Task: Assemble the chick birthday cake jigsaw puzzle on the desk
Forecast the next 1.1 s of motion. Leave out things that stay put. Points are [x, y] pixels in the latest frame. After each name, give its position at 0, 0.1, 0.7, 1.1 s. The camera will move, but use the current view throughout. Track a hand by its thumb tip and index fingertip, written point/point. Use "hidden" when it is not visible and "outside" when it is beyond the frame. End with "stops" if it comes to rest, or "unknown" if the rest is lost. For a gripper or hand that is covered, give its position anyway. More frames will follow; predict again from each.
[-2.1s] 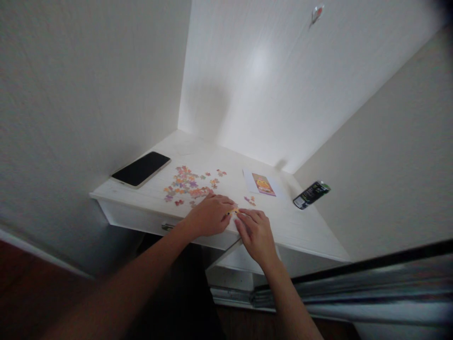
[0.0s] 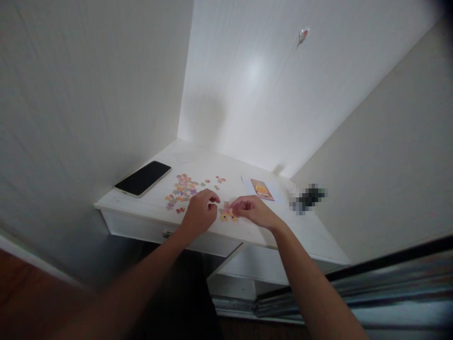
left hand: [210, 206]/[218, 203] [213, 209]/[222, 207] [222, 215]/[230, 216] [224, 217]/[232, 217]
right hand: [232, 212]/[228, 210] [232, 216]/[229, 215] [237, 216]/[234, 214] [232, 221]/[228, 221]

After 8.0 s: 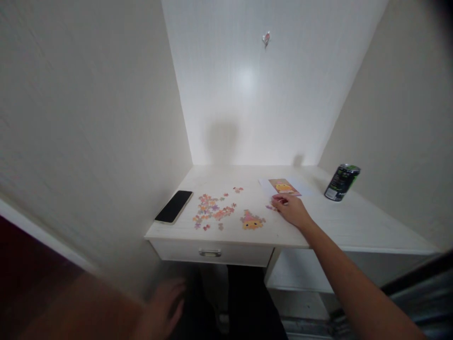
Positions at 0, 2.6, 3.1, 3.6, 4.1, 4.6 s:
right hand: [274, 202]/[273, 200] [235, 205]/[233, 207] [240, 199]/[236, 201] [227, 217]/[226, 217] [234, 196]/[230, 196] [235, 197]/[233, 200]

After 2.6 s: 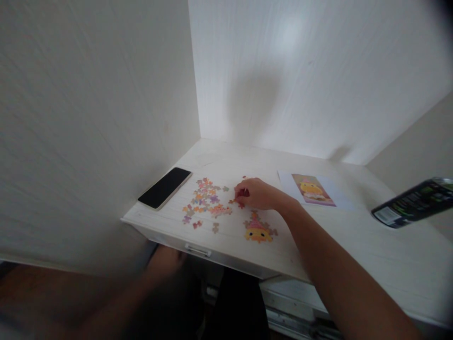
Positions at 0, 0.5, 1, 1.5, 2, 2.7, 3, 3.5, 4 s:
orange-pink jigsaw piece: hidden hidden hidden hidden hidden [205, 183] [208, 186] [211, 180] [227, 181]
right hand: [240, 201]/[236, 203] [248, 194]/[242, 195] [226, 216]/[224, 214] [241, 187]/[236, 186] [242, 189]/[238, 191] [242, 182]/[240, 183] [244, 179]/[241, 180] [239, 181]/[236, 182] [230, 187]/[229, 186]

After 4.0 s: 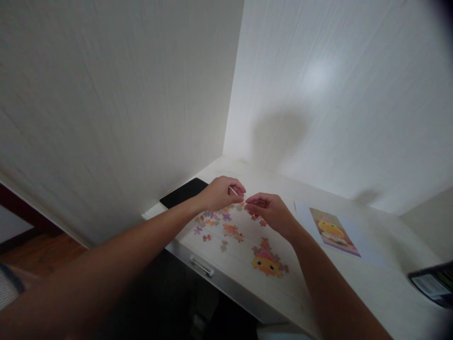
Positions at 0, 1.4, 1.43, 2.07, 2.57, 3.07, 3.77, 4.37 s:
orange-pink jigsaw piece: [244, 201] [239, 232] [239, 232] [240, 235] [240, 234] [245, 236] stops
left hand: [241, 200]/[242, 199] [248, 289]/[246, 247] [248, 289]/[246, 247] [248, 289]/[245, 248] [251, 290]/[248, 250] [212, 209]/[213, 210] stops
right hand: [246, 207]/[245, 206] [242, 231]/[243, 234] [242, 232]/[243, 234] [243, 234]/[246, 235] [241, 230]/[250, 235] [251, 199]/[257, 210] [254, 201]/[255, 209] [253, 203]/[254, 211]

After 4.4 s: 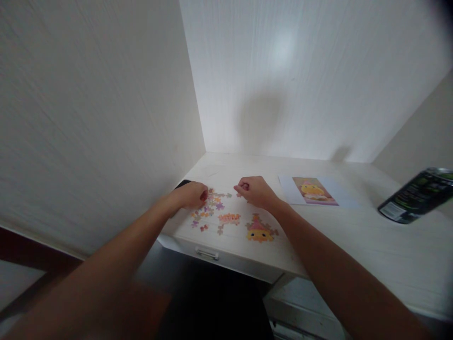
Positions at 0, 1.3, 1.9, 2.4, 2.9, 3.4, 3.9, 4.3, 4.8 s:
orange patterned jigsaw piece: [206, 199] [233, 207] [232, 209] [236, 212] [237, 210] hidden hidden hidden hidden
yellow-orange jigsaw piece: hidden hidden hidden hidden [219, 200] [235, 211] stops
left hand: [201, 203]/[205, 203] [241, 254]/[239, 226] [242, 255]/[241, 228] unknown
right hand: [237, 187]/[241, 194] [237, 208]/[231, 207] [238, 211]/[231, 210] [240, 215]/[237, 213] stops

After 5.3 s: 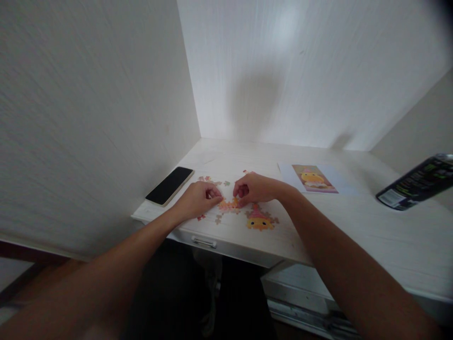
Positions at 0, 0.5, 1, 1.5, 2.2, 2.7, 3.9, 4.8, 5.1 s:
yellow-orange jigsaw piece: hidden hidden [203, 201] [209, 199] [233, 198] [232, 203] [230, 203] stops
left hand: [223, 199]/[220, 203] [213, 195]/[215, 196] [201, 206]/[203, 207] [207, 202]/[208, 204] [227, 197]/[231, 202] [228, 214]/[231, 208] [229, 219]/[232, 209] [181, 214]/[189, 205] [186, 210]/[191, 209]
right hand: [241, 206]/[237, 199] [241, 206]/[236, 200] [235, 184]/[237, 185] [234, 185]/[234, 186] [241, 204]/[236, 200] [237, 209]/[233, 202] [237, 208]/[232, 207] [232, 200]/[231, 201] [233, 179]/[235, 182]

